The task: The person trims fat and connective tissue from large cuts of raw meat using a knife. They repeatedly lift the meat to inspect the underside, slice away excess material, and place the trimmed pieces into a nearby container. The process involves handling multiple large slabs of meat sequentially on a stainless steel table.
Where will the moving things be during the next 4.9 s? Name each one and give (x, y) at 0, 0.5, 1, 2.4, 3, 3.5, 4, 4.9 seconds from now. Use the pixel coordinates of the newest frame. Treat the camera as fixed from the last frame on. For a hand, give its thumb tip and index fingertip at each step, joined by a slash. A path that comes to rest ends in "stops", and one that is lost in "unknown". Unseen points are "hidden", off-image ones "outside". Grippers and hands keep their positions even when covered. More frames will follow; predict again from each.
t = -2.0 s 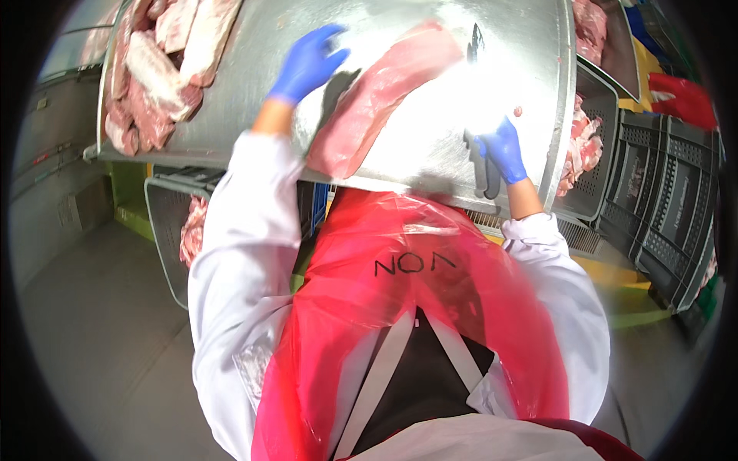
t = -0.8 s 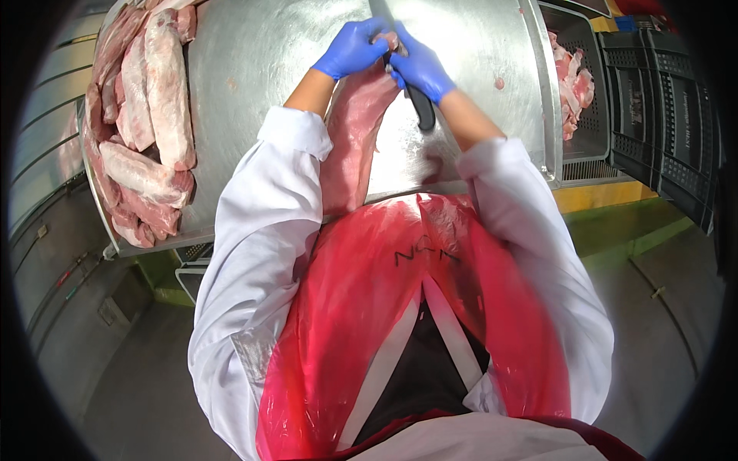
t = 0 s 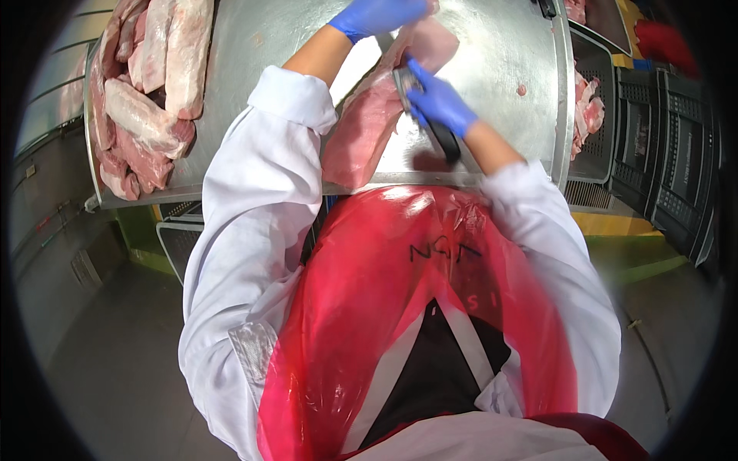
large black-handled knife: (415, 98) (424, 157) (359, 162) (520, 154) (534, 169) (558, 179) (549, 150) (460, 85)
lean pink pork loin: (383, 104) (392, 95) (388, 73) (388, 73) (397, 63) hidden hidden hidden
long fat-capped pork loin: (188, 52) (188, 52) (188, 52) (188, 52) (188, 52) (188, 52) (188, 52) (190, 37)
long strip of meat trimming: (411, 32) (366, 58) (113, 207) hidden hidden hidden hidden hidden
left hand: (425, 1)/(424, 2) outside (66, 315)/(55, 277) outside (431, 67)/(422, 42) (447, 29)/(417, 7) (403, 90)/(401, 89) (192, 93)/(169, 90)
right hand: (409, 93)/(406, 69) (432, 162)/(412, 125) (373, 170)/(346, 140) (520, 178)/(532, 145) (528, 199)/(546, 170) (543, 208)/(564, 187) (545, 177)/(561, 149) (473, 116)/(474, 74)

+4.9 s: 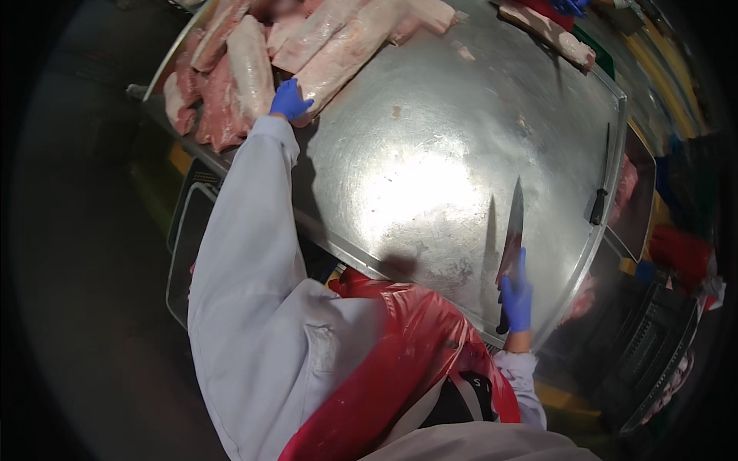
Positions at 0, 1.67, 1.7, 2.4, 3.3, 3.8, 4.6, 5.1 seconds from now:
large black-handled knife: (511, 254) (518, 337) (515, 338) (521, 343) (521, 334) (523, 338) (526, 334) (526, 344)
long fat-capped pork loin: (346, 52) (499, 149) (498, 149) (469, 142) (490, 189) (433, 193) (403, 150) (399, 131)
left hand: (312, 99)/(296, 77) (497, 164)/(498, 124) (495, 164)/(496, 124) (478, 157)/(478, 118) (459, 187)/(493, 172) (456, 175)/(439, 132) (423, 135)/(415, 103) (399, 133)/(395, 106)
right hand: (505, 279)/(524, 251) (502, 352)/(527, 339) (500, 352)/(525, 340) (508, 354)/(532, 343) (508, 348)/(532, 335) (512, 349)/(534, 338) (515, 346)/(538, 332) (509, 359)/(532, 349)

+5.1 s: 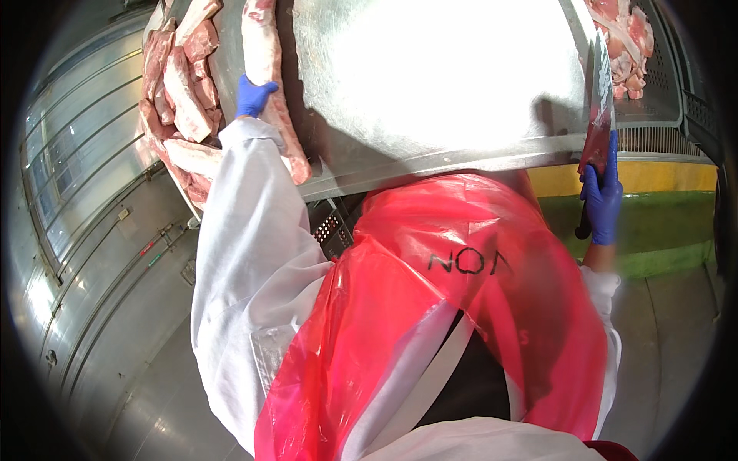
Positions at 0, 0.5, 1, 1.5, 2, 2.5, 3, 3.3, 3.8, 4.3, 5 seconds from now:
large black-handled knife: (597, 133) (528, 93) (382, 34) (372, 33) (367, 45) (361, 51) (370, 83) (403, 150) (566, 146) (566, 103) (318, 19)
long fat-capped pork loin: (269, 86) (276, 85) (317, 88) (320, 88) (332, 91) (331, 79) (350, 91) (353, 84) (334, 70) (333, 85) (340, 88)
left hand: (276, 83)/(256, 75) (276, 85)/(259, 63) (327, 71)/(282, 43) (328, 69)/(286, 38) (333, 59)/(291, 31) (323, 39)/(279, 19) (333, 61)/(284, 52) (329, 48)/(283, 43) (332, 51)/(280, 36) (294, 67)/(297, 59) (297, 28)/(290, 26)
right hand: (589, 169)/(610, 136) (531, 124)/(537, 87) (372, 18)/outside (360, 30)/outside (351, 37)/(350, 10) (357, 58)/(350, 26) (366, 85)/(357, 49) (404, 160)/(397, 116) (560, 178)/(579, 123) (561, 132)/(579, 79) (326, 36)/(305, 9)

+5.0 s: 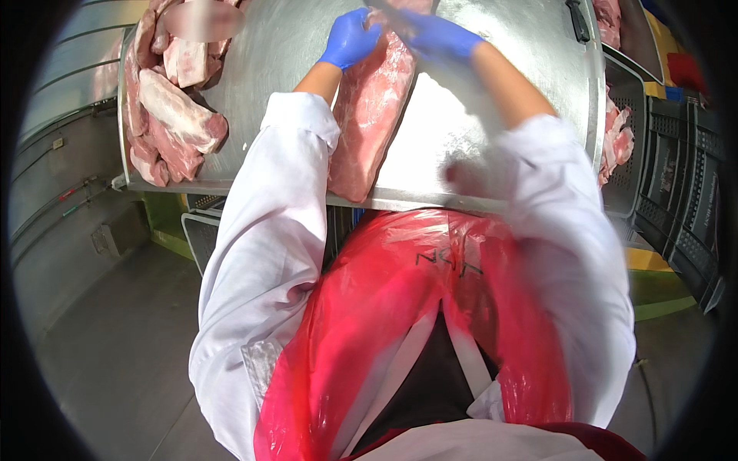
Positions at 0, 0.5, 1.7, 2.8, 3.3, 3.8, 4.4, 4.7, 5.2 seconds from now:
large black-handled knife: (409, 29) (423, 137) (331, 206) (444, 153) (407, 176) (471, 230) (423, 254) (399, 178) (398, 216)
long fat-capped pork loin: (375, 98) (367, 99) (372, 105) (377, 118) (396, 124) (398, 110) (399, 108) (398, 107) (379, 97)
long strip of meat trimming: hidden (347, 64) (152, 247) hidden hidden hidden hidden hidden hidden
small meat scrap: hidden hidden hidden hidden hidden hidden (376, 164) (378, 168) (353, 179)
left hand: (383, 24)/(371, 17) (344, 8)/(346, 9) (81, 350)/(66, 328) (341, 172)/(339, 173) (361, 193)/(359, 186) (400, 170)/(386, 166) (373, 166)/(377, 168) (377, 174)/(378, 177) (351, 182)/(355, 185)
right hand: (412, 48)/(400, 12) (424, 137)/(391, 105) (342, 214)/(311, 198) (453, 170)/(442, 127) (413, 190)/(411, 151) (471, 248)/(481, 211) (429, 264)/(428, 232) (401, 186)/(398, 152) (408, 229)/(393, 193)

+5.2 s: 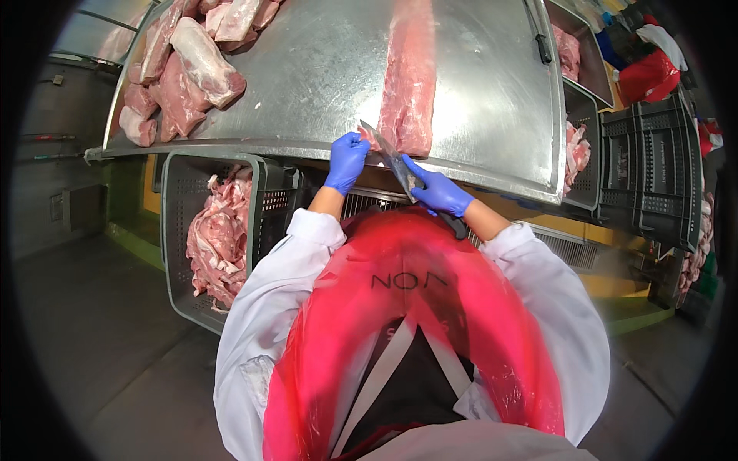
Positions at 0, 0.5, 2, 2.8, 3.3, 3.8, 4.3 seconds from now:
large black-handled knife: (406, 176) (460, 143) (515, 80) (504, 120) (517, 103) (486, 107) (472, 142)
long fat-capped pork loin: (409, 71) (409, 71) (485, 73) (481, 85) (487, 100) (490, 98) (489, 93)
small meat scrap: (369, 138) (190, 221) hidden hidden hidden hidden hidden
left hand: (367, 140)/(369, 145) (196, 237)/(194, 239) (418, 76)/(411, 76) (420, 99)/(414, 100) (476, 77)/(464, 80) (475, 59)/(467, 61) (452, 14)/(448, 18)
right hand: (415, 189)/(405, 154) (469, 161)/(462, 128) (510, 79)/(512, 63) (503, 119)/(505, 97) (512, 103)/(524, 86) (484, 103)/(481, 79) (481, 151)/(465, 124)

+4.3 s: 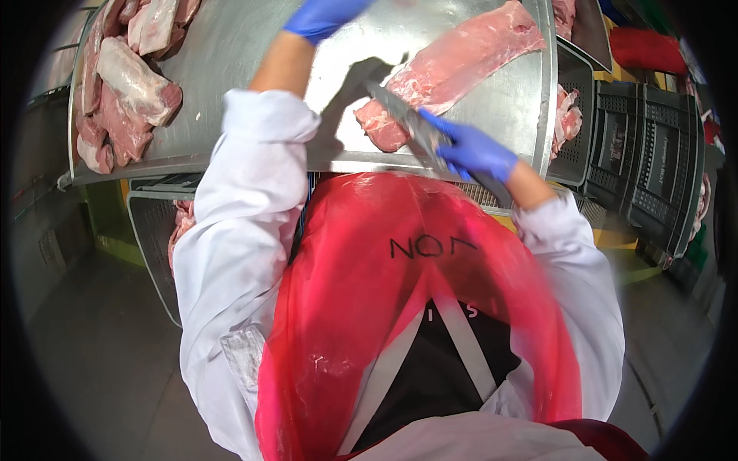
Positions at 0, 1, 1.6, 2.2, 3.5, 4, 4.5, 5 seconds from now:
large black-handled knife: (431, 138) (442, 96) (438, 115) (467, 92) (341, 185) (479, 111) (530, 146) (537, 145)
long fat-capped pork loin: (450, 69) (450, 69) (450, 69) (433, 87) (417, 83) (417, 83) (363, 67) (417, 70)
flat strip of fatty trimming: hidden hidden hidden (371, 134) (304, 143) hidden hidden hidden
left hand: outside (156, 210)/(135, 210) (243, 195)/(217, 182) (378, 140)/(375, 133) (273, 173)/(260, 164) (294, 186)/(255, 170) (360, 79)/(335, 61) (402, 65)/(419, 28)
right hand: (441, 151)/(423, 113) (463, 118)/(450, 87) (455, 116)/(425, 106) (477, 111)/(468, 78) (361, 192)/(328, 169) (484, 129)/(484, 92) (525, 159)/(537, 130) (531, 156)/(545, 134)

